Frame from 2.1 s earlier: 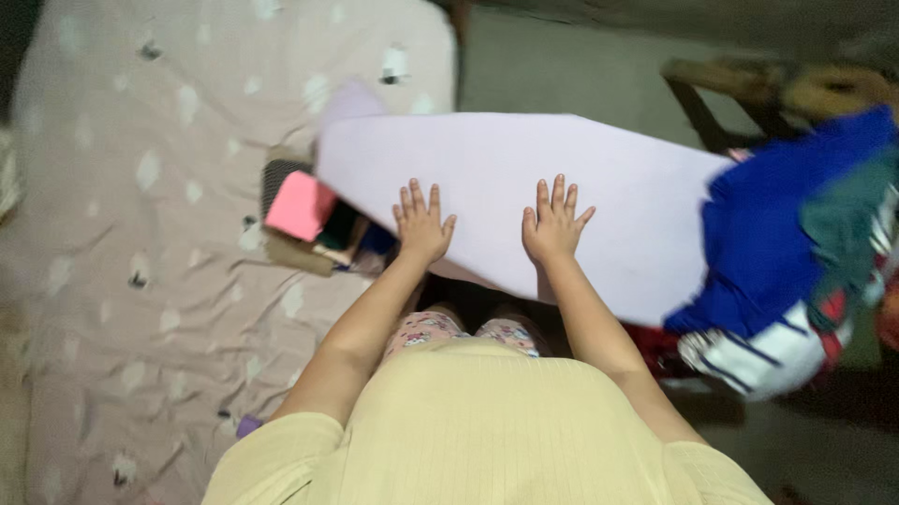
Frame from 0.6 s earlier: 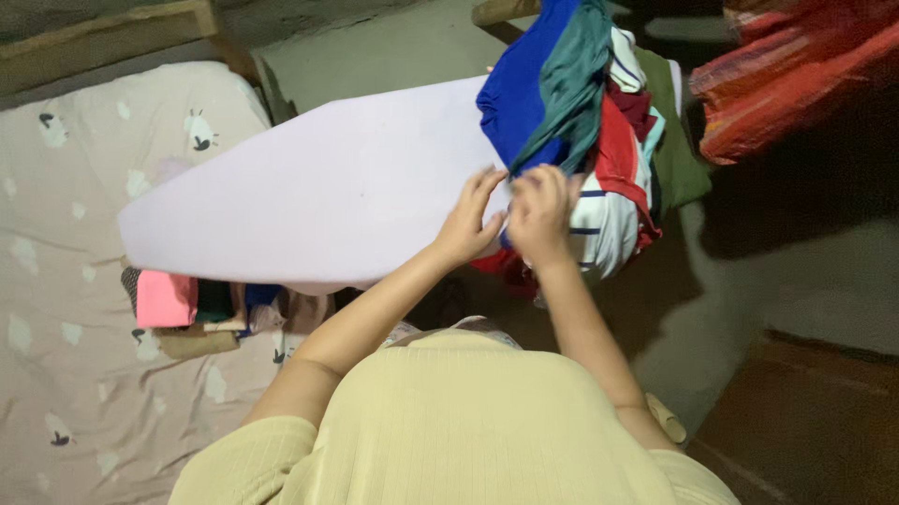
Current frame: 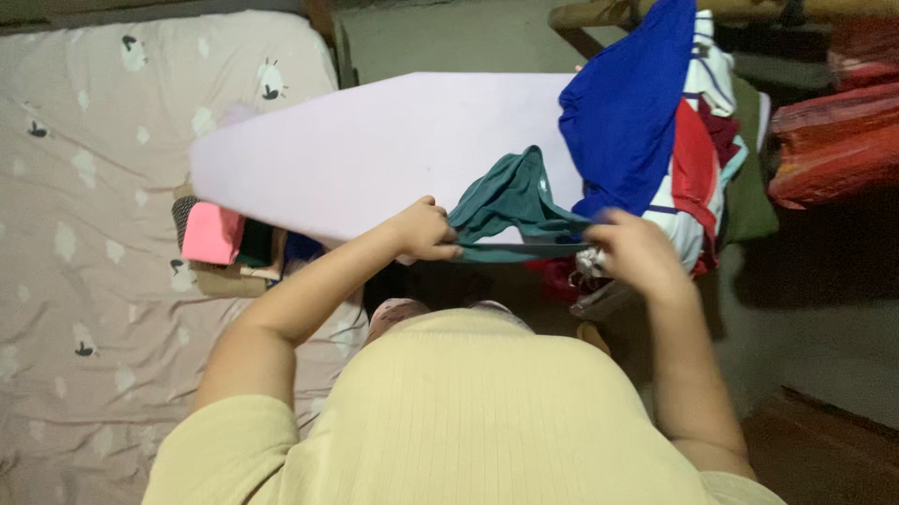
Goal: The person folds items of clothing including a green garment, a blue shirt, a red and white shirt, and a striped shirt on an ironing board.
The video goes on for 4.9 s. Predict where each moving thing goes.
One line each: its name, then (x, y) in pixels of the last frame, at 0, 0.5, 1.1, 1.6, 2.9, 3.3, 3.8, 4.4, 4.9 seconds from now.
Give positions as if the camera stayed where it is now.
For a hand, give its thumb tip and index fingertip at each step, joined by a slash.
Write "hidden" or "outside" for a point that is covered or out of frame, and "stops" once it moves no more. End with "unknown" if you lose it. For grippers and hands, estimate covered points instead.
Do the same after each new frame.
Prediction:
dark green underwear: (513, 208) (535, 224) (458, 133) (344, 142) (356, 220) (391, 190) (389, 181) (389, 181) (376, 190)
left hand: (455, 256)/(441, 246) (496, 170)/(494, 159) (329, 95)/(343, 95) (272, 147)/(259, 100) (210, 220)/(194, 211) (290, 164)/(280, 160) (296, 158)/(287, 149) (374, 180)/(356, 150) (332, 183)/(305, 153)
right hand: (607, 255)/(589, 236) (612, 263)/(619, 263) (631, 165)/(615, 151) (514, 169)/(495, 122) (561, 191)/(556, 176) (518, 141)/(517, 132) (505, 133)/(504, 118) (425, 158)/(424, 130) (451, 150)/(468, 122)

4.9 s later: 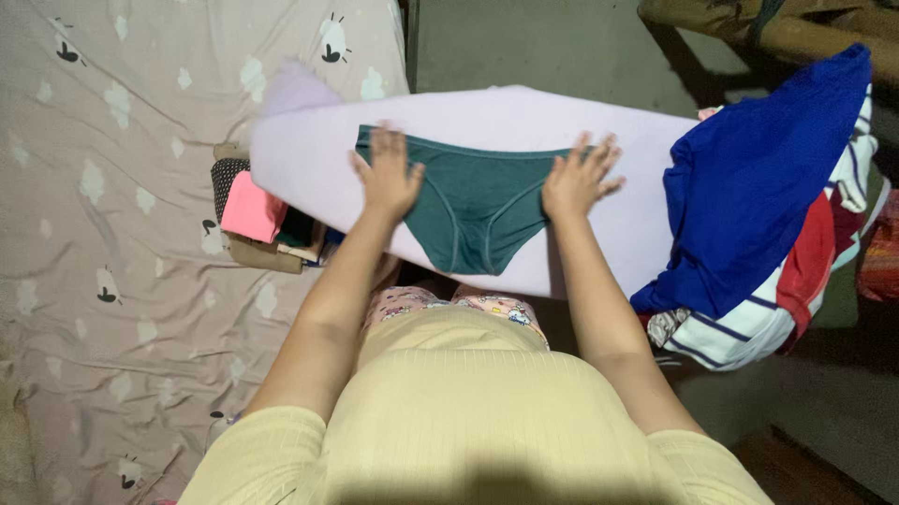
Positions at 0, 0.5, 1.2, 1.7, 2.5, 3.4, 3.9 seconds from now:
dark green underwear: (478, 194) (480, 183) (487, 185) (486, 181) (483, 177) (483, 178) (494, 175)
left hand: (422, 169)/(399, 131) (461, 277)/(475, 229) (466, 213)/(449, 225) (471, 238)/(475, 215) (437, 161)/(431, 154) (408, 161)/(369, 133) (441, 164)/(433, 160)
right hand: (559, 160)/(585, 133) (478, 241)/(481, 208) (509, 230)/(514, 225) (486, 244)/(486, 224) (535, 172)/(542, 154) (543, 177)/(553, 147) (543, 175)/(556, 147)

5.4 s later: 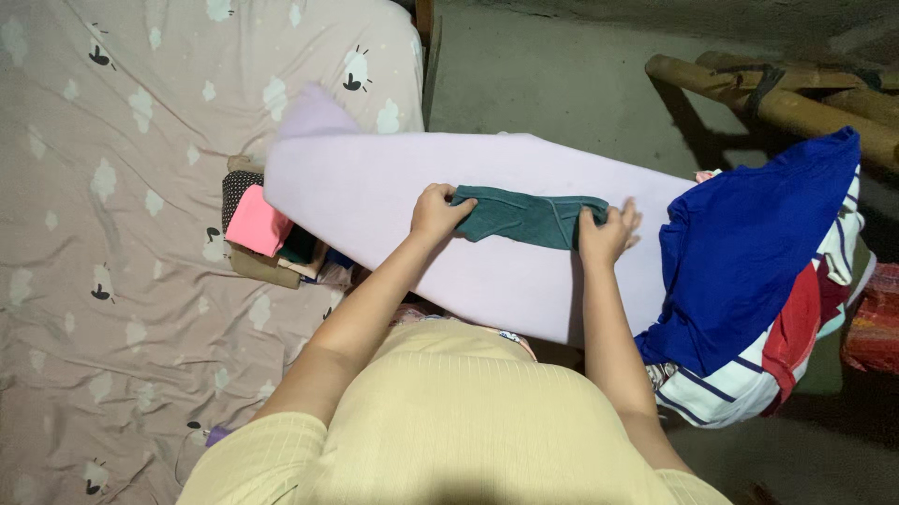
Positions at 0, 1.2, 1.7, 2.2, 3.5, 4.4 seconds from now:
dark green underwear: (528, 219) (472, 215) (488, 221) (380, 237) (213, 191) (213, 191)
left hand: (473, 203)/(458, 199) (457, 205)/(454, 195) (458, 226)/(475, 211) (362, 251)/(349, 231) (307, 250)/(280, 237) (422, 238)/(420, 206)
right hand: (586, 207)/(607, 205) (467, 233)/(482, 198) (531, 224)/(502, 231) (409, 219)/(403, 212) (403, 215)/(407, 186) (480, 258)/(492, 229)

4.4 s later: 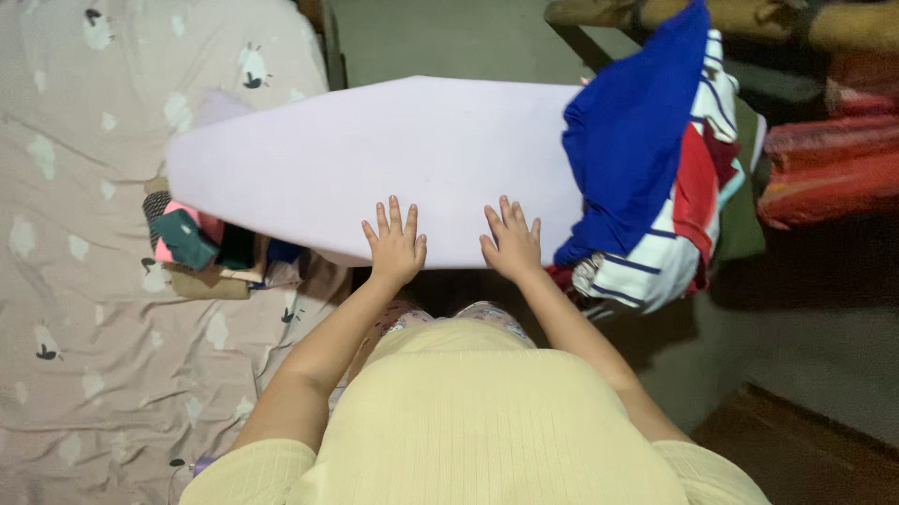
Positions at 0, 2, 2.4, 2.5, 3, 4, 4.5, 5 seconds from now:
blue shirt: (632, 140) (470, 54) (439, 2) (448, 61) (457, 149) (452, 135) (427, 35) (447, 140)
right hand: (484, 240)/(488, 208) (666, 27)/(654, 13) (674, 43)/(687, 50) (649, 124)/(658, 132) (597, 211)/(597, 197) (581, 150)/(601, 133) (658, 29)/(677, 8) (591, 188)/(604, 173)

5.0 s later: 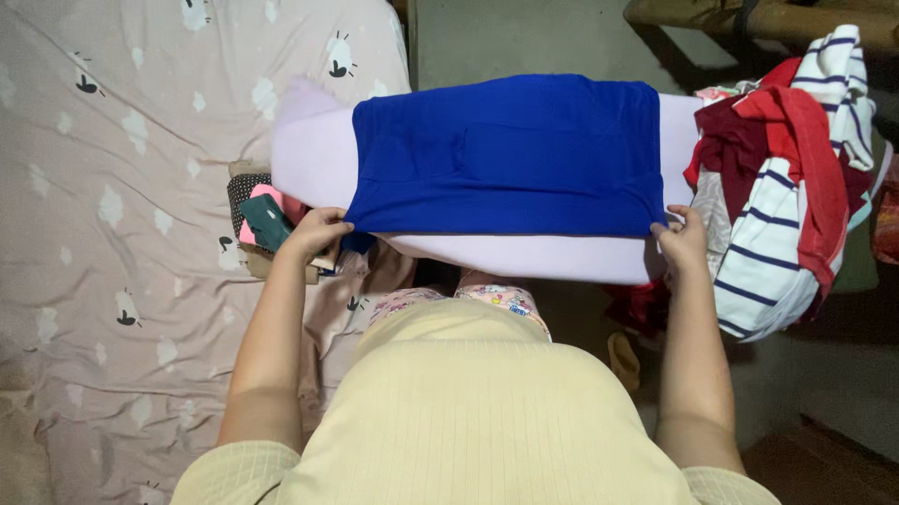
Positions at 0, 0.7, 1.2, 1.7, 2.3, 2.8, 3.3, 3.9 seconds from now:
blue shirt: (506, 157) (509, 164) (508, 159) (521, 164) (525, 178) (528, 185) stops
left hand: (353, 224)/(354, 224) (469, 229)/(475, 199) (468, 231)/(468, 189) (427, 226)/(414, 185) (415, 208)/(404, 190) (399, 198)/(393, 192) (400, 229)/(394, 207) (386, 242)/(380, 205)
right hand: (653, 223)/(670, 207) (473, 222)/(481, 189) (559, 212)/(570, 181) (626, 208)/(657, 183) (471, 215)/(490, 183) (466, 189)/(466, 181) (433, 246)/(416, 225) (434, 240)/(440, 204)

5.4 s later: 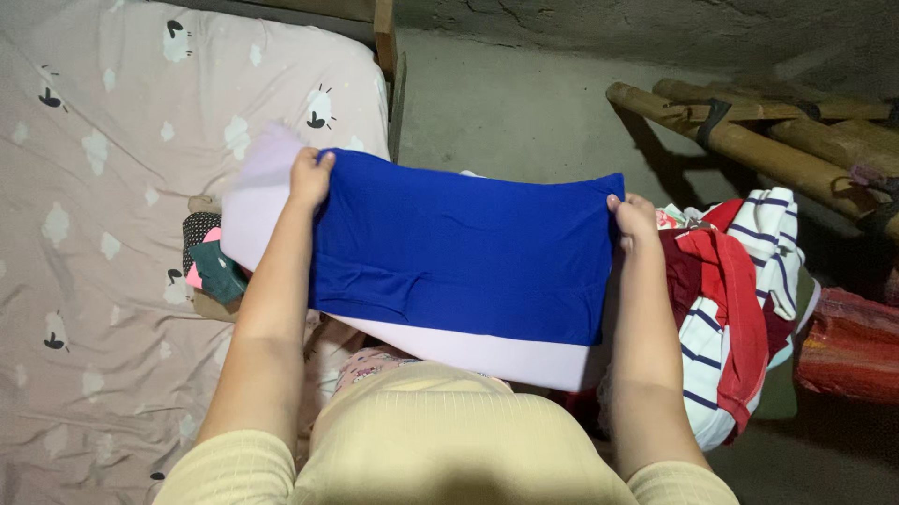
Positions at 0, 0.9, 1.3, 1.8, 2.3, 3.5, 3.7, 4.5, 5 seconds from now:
blue shirt: (464, 252) (461, 263) (455, 274) (454, 277) (461, 279) (472, 271) (470, 270) (457, 272) (452, 271)
left hand: (333, 155)/(324, 156) (305, 246)/(290, 219) (325, 267)/(315, 248) (431, 277)/(439, 246) (427, 279)/(437, 248) (338, 229)/(326, 219) (335, 226)/(328, 220) (332, 249)/(335, 232) (332, 252)/(315, 236)
right hand: (605, 195)/(603, 195) (632, 270)/(651, 257) (580, 294)/(602, 279) (457, 266)/(470, 236) (553, 279)/(574, 255) (413, 236)/(425, 231) (406, 235)/(413, 227) (365, 256)/(354, 235) (375, 264)/(384, 231)

